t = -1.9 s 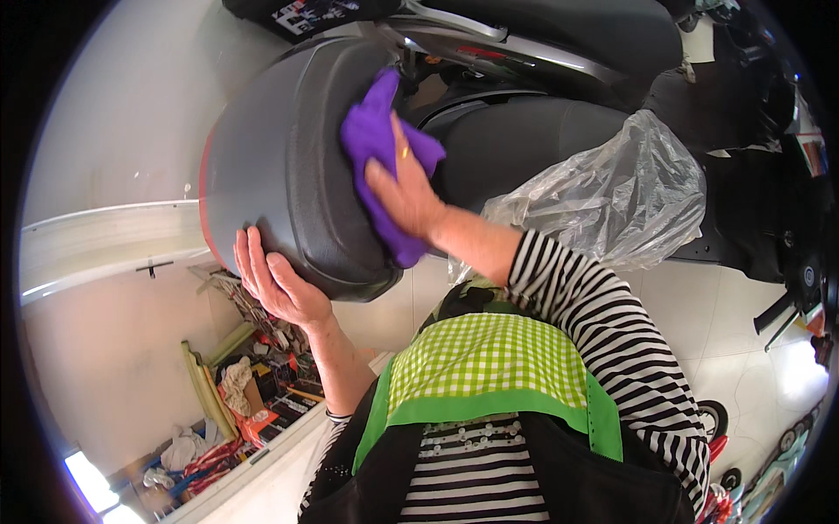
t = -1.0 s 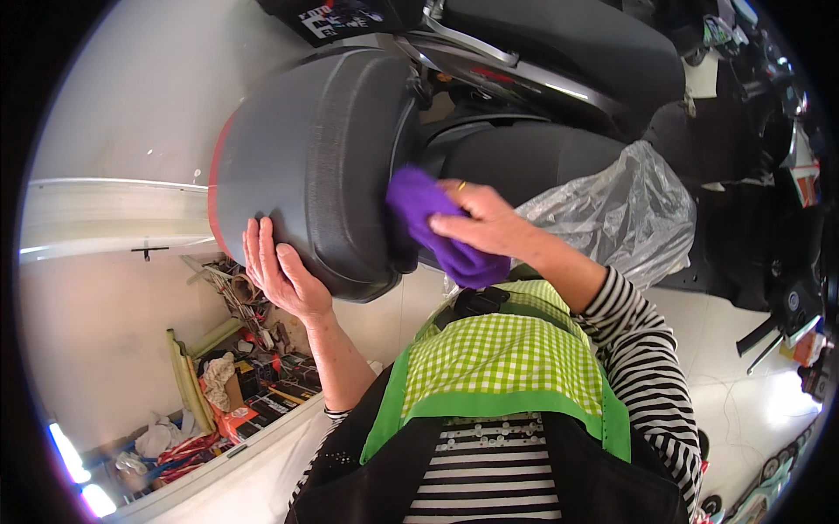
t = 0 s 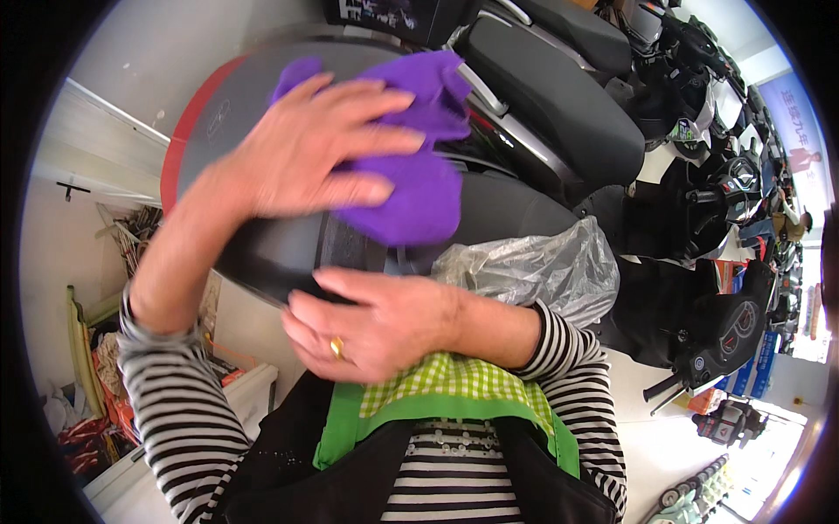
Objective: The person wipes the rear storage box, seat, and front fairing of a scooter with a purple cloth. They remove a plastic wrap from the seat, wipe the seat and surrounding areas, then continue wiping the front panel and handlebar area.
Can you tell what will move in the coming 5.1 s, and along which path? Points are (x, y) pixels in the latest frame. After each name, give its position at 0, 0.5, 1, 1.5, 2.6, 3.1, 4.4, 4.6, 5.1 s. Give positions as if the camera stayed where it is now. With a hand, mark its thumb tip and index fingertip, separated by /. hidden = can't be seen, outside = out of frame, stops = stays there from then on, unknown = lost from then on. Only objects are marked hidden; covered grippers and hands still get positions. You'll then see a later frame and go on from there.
purple cloth: (400, 151) (266, 58) (239, 242) (193, 232) (558, 366) (529, 404) (548, 388) (567, 361) (563, 322)
clear plastic seat wrap: (540, 271) (540, 271) (540, 271) (540, 271) (540, 271) (521, 267) (518, 249) (509, 250) (517, 232)
left hand: (380, 194)/(400, 134) (257, 50)/(253, 48) (275, 300)/(230, 260) (207, 269)/(185, 254) (527, 378)/(546, 358) (433, 204)/(433, 200) (493, 308)/(521, 290) (469, 307)/(495, 299) (480, 230)/(478, 221)
right hand: (327, 345)/(309, 328) (304, 297)/(282, 279) (314, 286)/(298, 273) (427, 266)/(417, 253) (562, 386)/(554, 356) (538, 412)/(531, 398) (544, 392)/(551, 383) (552, 370)/(558, 362) (535, 347)/(551, 333)

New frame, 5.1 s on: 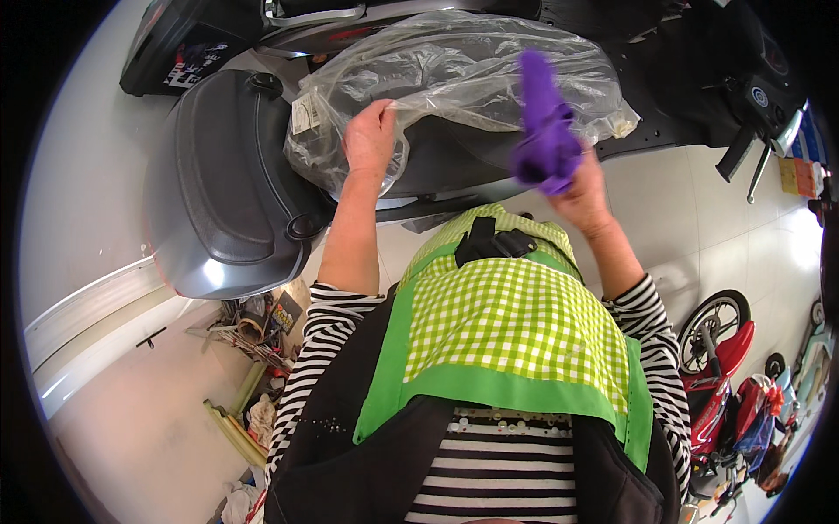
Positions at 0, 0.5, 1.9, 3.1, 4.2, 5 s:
purple cloth: (544, 131) (505, 138) (436, 214) (356, 228) (528, 190) (551, 183)
clear plastic seat wrap: (452, 81) (497, 68) (380, 118) (730, 63) stops
left hand: (390, 110)/(386, 104) (378, 102)/(376, 91) (372, 203)/(343, 196) (357, 231)/(333, 224) (522, 212)/(529, 192) (534, 183)/(551, 174)
right hand: (534, 179)/(537, 152) (524, 167)/(510, 131) (464, 228)/(444, 224) (534, 222)/(525, 214) (590, 271)/(588, 263) (580, 298)/(578, 294)

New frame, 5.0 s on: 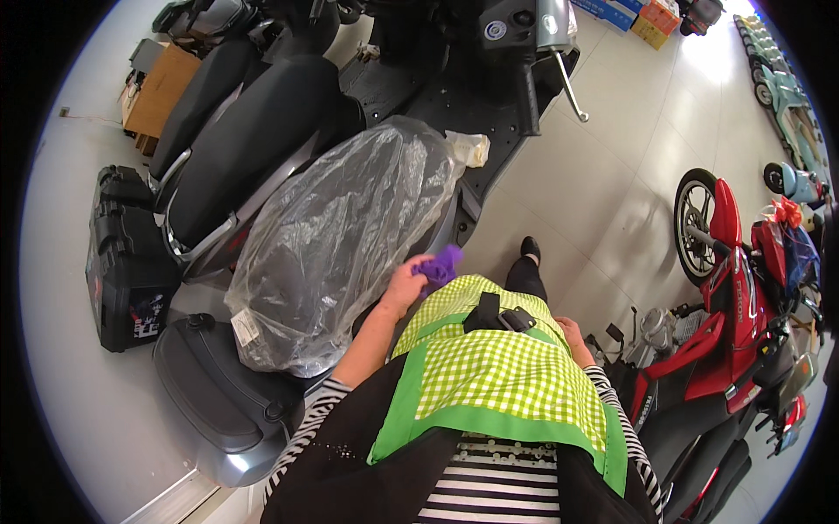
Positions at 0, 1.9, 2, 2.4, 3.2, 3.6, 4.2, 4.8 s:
purple cloth: (439, 267) (480, 18) (478, 24) (502, 126) (518, 44) (536, 147) (617, 115) (531, 29)
left hand: (426, 279)/(435, 260) (488, 55)/(509, 19) (492, 64)/(512, 28) (519, 172)/(534, 116) (528, 103)/(541, 50) (527, 192)/(551, 162) (623, 163)/(615, 105) (533, 131)/(514, 78)
right hand: (553, 319)/(550, 316) (558, 140)/(542, 141) (558, 139)/(543, 142) (566, 131)/(549, 136) (565, 133)/(552, 133) (557, 149)/(545, 135) (623, 132)/(604, 119) (534, 47)/(528, 3)

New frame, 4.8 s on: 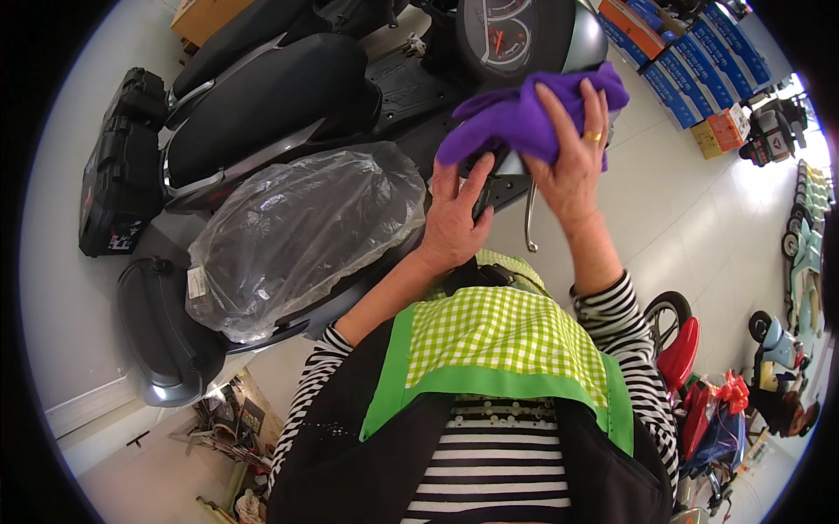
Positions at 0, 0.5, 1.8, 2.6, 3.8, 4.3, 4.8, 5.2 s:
purple cloth: (528, 118) (612, 44) (512, 255) (467, 262) (389, 131) (330, 169) (95, 340) (97, 315)
left hand: (487, 212)/(488, 158) (482, 209)/(477, 156) (403, 217)/(392, 197) (345, 277)/(336, 252) (421, 268)/(405, 244) (309, 149)/(299, 138) (80, 323)/(72, 302) (115, 316)/(106, 297)
right hand: (523, 138)/(540, 88) (592, 34)/(601, 23) (530, 268)/(523, 244) (479, 258)/(467, 233) (406, 154)/(391, 123) (357, 201)/(339, 146) (407, 215)/(392, 194) (392, 209)/(381, 203)

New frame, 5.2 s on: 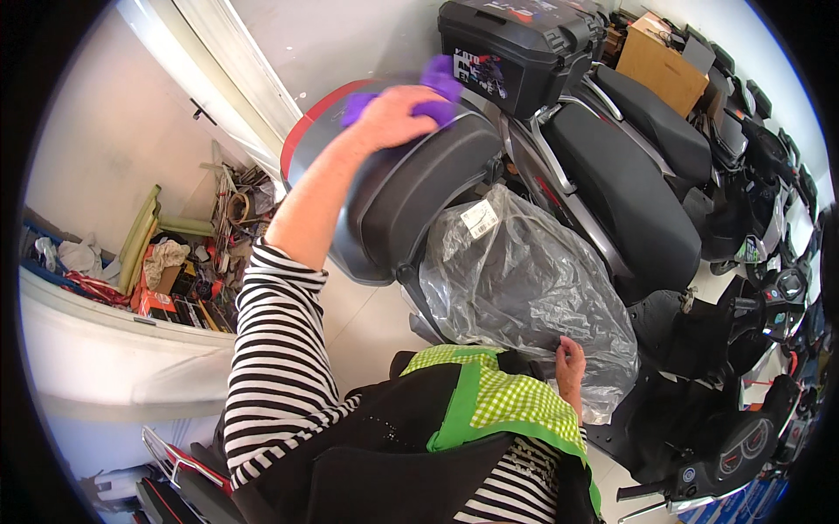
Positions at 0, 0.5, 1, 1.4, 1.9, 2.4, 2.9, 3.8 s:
purple cloth: (422, 97) (431, 175) (476, 58) outside (552, 18) outside (568, 27) (477, 27)
left hand: (431, 125)/(441, 108) (424, 234)/(432, 213) (490, 41)/(484, 34) outside (562, 35)/(566, 27) (502, 0)/outside (558, 29)/(567, 29) (500, 43)/(501, 21)
right hand: (560, 348)/(562, 338) (559, 351)/(559, 343) (561, 354)/(562, 347) (557, 364)/(560, 356) (557, 369)/(559, 362) (554, 372)/(556, 366) (556, 372)/(557, 367) (559, 364)/(561, 358)

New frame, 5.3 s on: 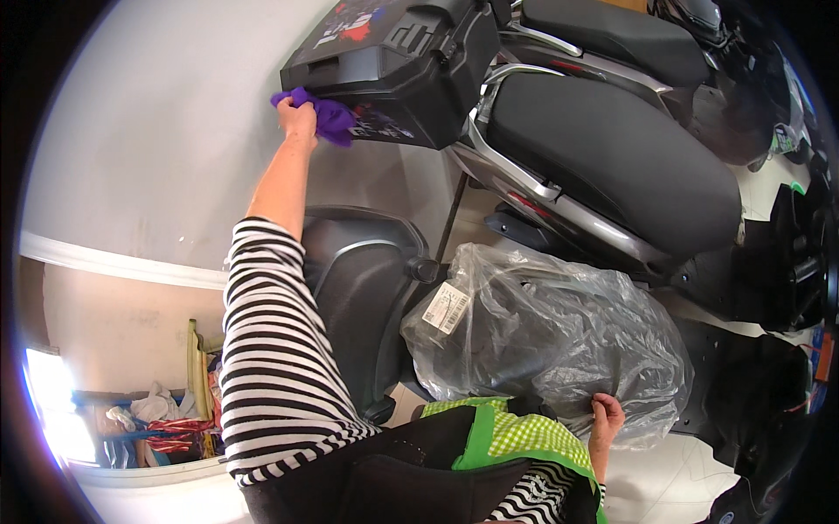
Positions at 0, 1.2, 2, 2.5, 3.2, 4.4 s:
purple cloth: (323, 115) (513, 128) (643, 245) (556, 202) (500, 195) (628, 225)
left hand: (312, 102)/(301, 98) (516, 114)/(514, 97) (639, 277)/(651, 278) (542, 217)/(556, 220) (497, 181)/(478, 162) (631, 219)/(649, 201)

